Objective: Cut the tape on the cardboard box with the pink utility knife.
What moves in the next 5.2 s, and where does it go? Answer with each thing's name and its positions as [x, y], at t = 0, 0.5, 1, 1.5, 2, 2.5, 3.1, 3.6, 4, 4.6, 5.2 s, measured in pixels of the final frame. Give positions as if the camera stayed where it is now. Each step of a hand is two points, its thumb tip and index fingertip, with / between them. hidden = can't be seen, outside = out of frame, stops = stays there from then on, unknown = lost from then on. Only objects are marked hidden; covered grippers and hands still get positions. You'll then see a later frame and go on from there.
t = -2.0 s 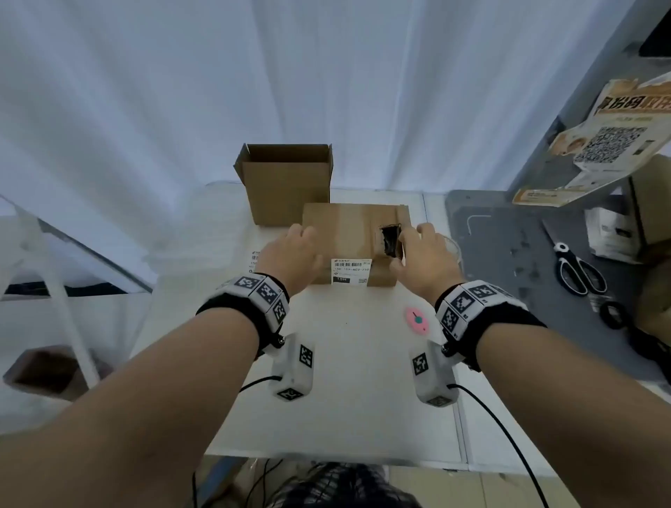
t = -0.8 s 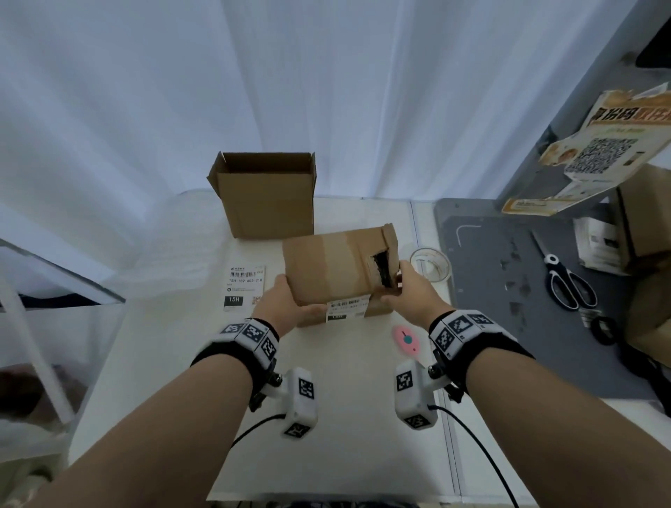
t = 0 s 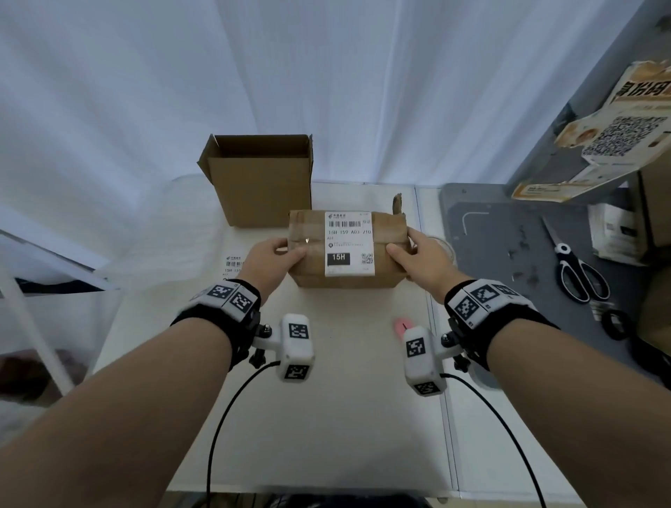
taped cardboard box with shipping label: [348, 249] [348, 248] [350, 249] [350, 249] [350, 249] [340, 252] [329, 253] [332, 250] [341, 250] [350, 250] [341, 250]
pink utility knife: [402, 328] [402, 328] [402, 328] [395, 332] [376, 290] [322, 224] [305, 228] [330, 217] [350, 219] [314, 268] [313, 276]
left hand: [304, 246]/[303, 241] [305, 237]/[302, 238] [287, 268]/[286, 268] [313, 305]/[311, 299] [290, 262]/[285, 255] [298, 245]/[292, 204] [296, 226]/[304, 224] [308, 259]/[301, 219] [320, 268]/[313, 226] [299, 257]/[317, 243] [296, 265]/[301, 265]
right hand: [388, 244]/[388, 233] [385, 238]/[389, 235] [411, 293]/[414, 292] [392, 335]/[406, 340] [379, 296]/[368, 287] [315, 220]/[327, 226] [297, 229]/[295, 232] [327, 211]/[337, 218] [343, 216]/[350, 218] [305, 261]/[317, 259] [304, 271]/[315, 267]

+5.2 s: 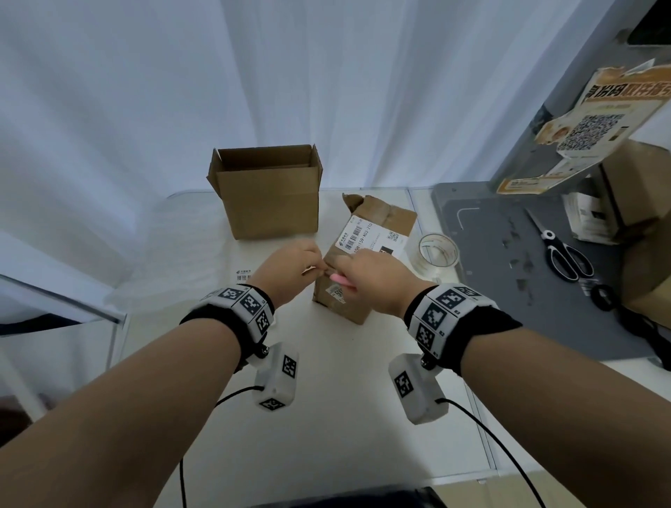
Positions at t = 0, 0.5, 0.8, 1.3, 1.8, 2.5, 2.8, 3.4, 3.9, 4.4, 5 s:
taped cardboard box with shipping label: [365, 251] [373, 255] [375, 256] [378, 256] [378, 261] [372, 255] stops
pink utility knife: [341, 279] [369, 291] [386, 292] [402, 292] [427, 254] [384, 202] [375, 198] [376, 208] [384, 222] [384, 217] [370, 207]
left hand: [319, 270]/[323, 270] [336, 278]/[335, 277] [338, 277]/[339, 275] [344, 278]/[340, 281] [358, 290]/[355, 288] [361, 225]/[359, 195] [360, 231]/[355, 200] [360, 227]/[353, 201] [362, 227]/[355, 197] [365, 265]/[355, 206] [360, 258]/[355, 211]
right hand: [335, 274]/[342, 269] [362, 284]/[358, 275] [379, 288]/[387, 291] [397, 289]/[406, 289] [423, 255]/[438, 260] [381, 196]/[384, 205] [373, 193]/[374, 204] [379, 206]/[385, 213] [384, 221]/[394, 229] [384, 214]/[385, 224] [373, 203]/[378, 216]

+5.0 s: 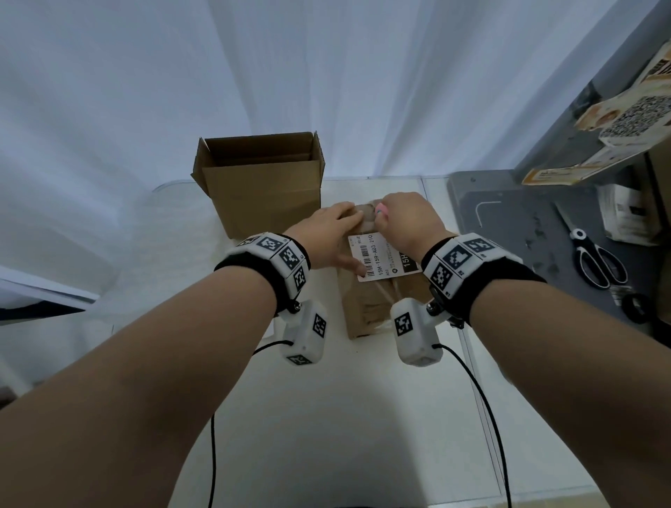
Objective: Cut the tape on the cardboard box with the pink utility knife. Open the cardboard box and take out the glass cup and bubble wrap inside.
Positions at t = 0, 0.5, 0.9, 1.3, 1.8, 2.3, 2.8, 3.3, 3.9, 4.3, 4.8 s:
taped cardboard box with shipping label: [380, 270] [384, 268] [383, 269] [383, 269] [379, 273] [380, 275] [384, 278] [388, 281] [394, 278] [391, 274] [386, 272]
pink utility knife: [380, 211] [394, 233] [395, 244] [401, 262] [402, 271] [410, 300] [416, 322] [438, 341] [460, 297] [443, 304] [457, 316]
left hand: [367, 271]/[362, 213] [367, 270]/[360, 209] [367, 270]/[360, 209] [365, 272]/[359, 212] [372, 312]/[372, 239] [371, 314]/[371, 241] [372, 315]/[372, 244] [373, 318]/[375, 245] [387, 273]/[363, 240] [407, 289]/[362, 233] [386, 282]/[360, 227]
right hand: [383, 205]/[388, 222] [393, 227]/[396, 240] [393, 239]/[403, 253] [396, 259]/[409, 267] [398, 262]/[411, 273] [404, 291]/[412, 302] [409, 309]/[422, 320] [420, 322]/[442, 334] [444, 284]/[461, 297] [439, 307]/[446, 300] [444, 269]/[443, 268]

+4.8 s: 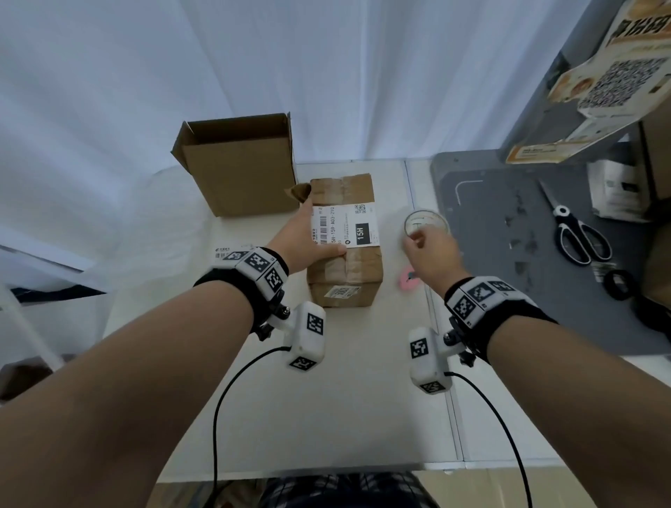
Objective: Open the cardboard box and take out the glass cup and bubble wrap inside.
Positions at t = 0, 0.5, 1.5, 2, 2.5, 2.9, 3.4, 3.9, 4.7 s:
taped cardboard box with shipping label: [345, 240] [347, 241] [348, 246] [351, 247] [341, 247] [333, 244] [351, 251] [351, 250] [341, 262]
white bubble wrap: hidden hidden hidden hidden hidden hidden [369, 237] [349, 230] [338, 226]
left hand: [343, 248]/[322, 197] [355, 265]/[310, 201] [352, 255]/[328, 220] [351, 241]/[335, 243] [317, 219]/[318, 179] [297, 220]/[294, 172] [268, 230]/[269, 183] [305, 248]/[298, 251] [311, 215]/[293, 201]
right hand: [405, 239]/[407, 239] [359, 251]/[375, 237] [344, 268]/[359, 204] [348, 271]/[365, 202] [344, 267]/[372, 203] [329, 250]/[377, 188] [374, 243]/[398, 212] [370, 231]/[379, 191] [360, 219]/[354, 183]

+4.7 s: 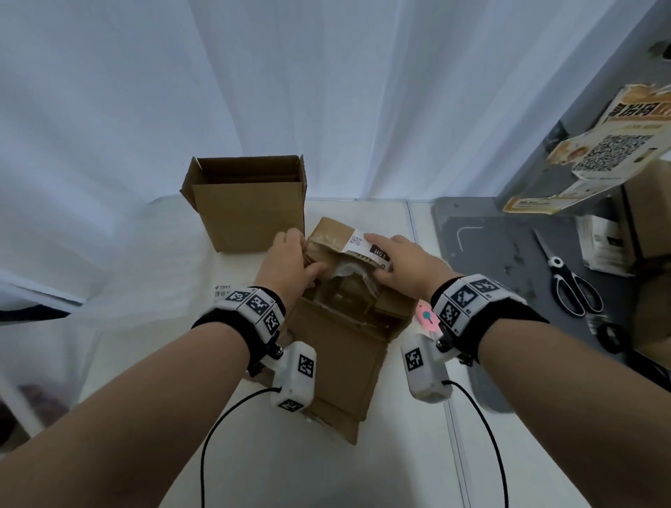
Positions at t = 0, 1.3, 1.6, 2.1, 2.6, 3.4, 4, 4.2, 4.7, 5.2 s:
taped cardboard box with shipping label: [351, 309] [384, 271] [406, 245] [451, 208] [427, 201] [400, 195] stops
amber glass cup: [349, 293] [379, 288] [399, 266] [385, 227] [347, 215] [340, 235] [298, 232] [293, 247] [325, 310] [358, 311]
white bubble wrap: [351, 274] [372, 269] [393, 244] [389, 200] [378, 178] [359, 215] [363, 198] [356, 201] [351, 197] [351, 197]
left hand: [324, 262]/[306, 247] [371, 277]/[364, 284] [388, 256]/[382, 264] [371, 216]/[360, 222] [350, 217]/[347, 213] [348, 243]/[335, 245] [289, 254]/[269, 249] [282, 272]/[263, 265] [315, 338]/[306, 331] [354, 336]/[347, 329]
right hand: [374, 269]/[367, 231] [418, 259]/[431, 240] [451, 234]/[467, 216] [482, 200]/[503, 196] [441, 206]/[476, 208] [369, 214]/[374, 187] [352, 237]/[352, 223] [350, 240]/[346, 232] [396, 263]/[390, 255] [396, 303]/[391, 289]

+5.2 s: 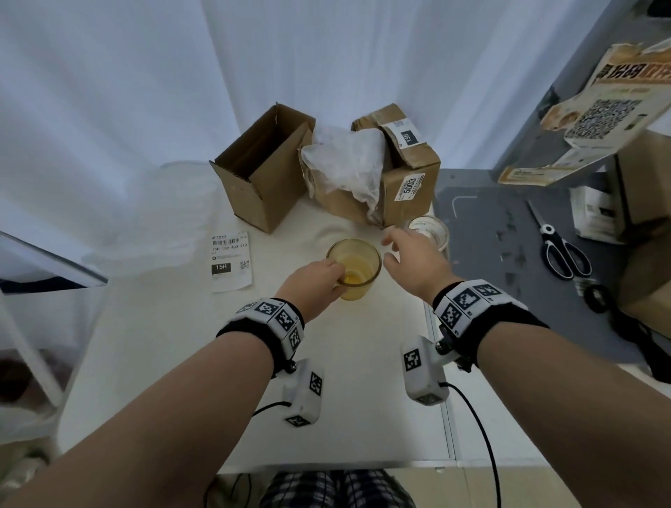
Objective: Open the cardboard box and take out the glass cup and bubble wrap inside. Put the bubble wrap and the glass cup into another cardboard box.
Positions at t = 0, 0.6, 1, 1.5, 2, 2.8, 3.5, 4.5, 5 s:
taped cardboard box with shipping label: [396, 168] [396, 168] [398, 163] [408, 155] [368, 157] [351, 187] [353, 180] [347, 178] [347, 178]
plain open cardboard box: [263, 167] [269, 163] [277, 173] [275, 169] [250, 211] [248, 279] [276, 262] [286, 277] [292, 272]
white bubble wrap: [347, 164] [347, 164] [347, 164] [390, 158] [385, 164] [370, 193] [361, 191] [375, 189] [375, 189]
left hand: [347, 282]/[341, 278] [259, 179]/[240, 168] [241, 158]/[223, 159] [215, 165]/[212, 179] [179, 216]/[175, 235] [167, 305]/[175, 281] [271, 251]/[262, 256] [290, 278]/[295, 273] [255, 314]/[236, 238]
right hand: [387, 251]/[384, 241] [351, 181]/[349, 178] [292, 177]/[311, 135] [360, 194]/[364, 177] [325, 206]/[327, 165] [313, 266]/[310, 235] [337, 220]/[331, 201] [335, 244]/[338, 240] [332, 308]/[341, 242]

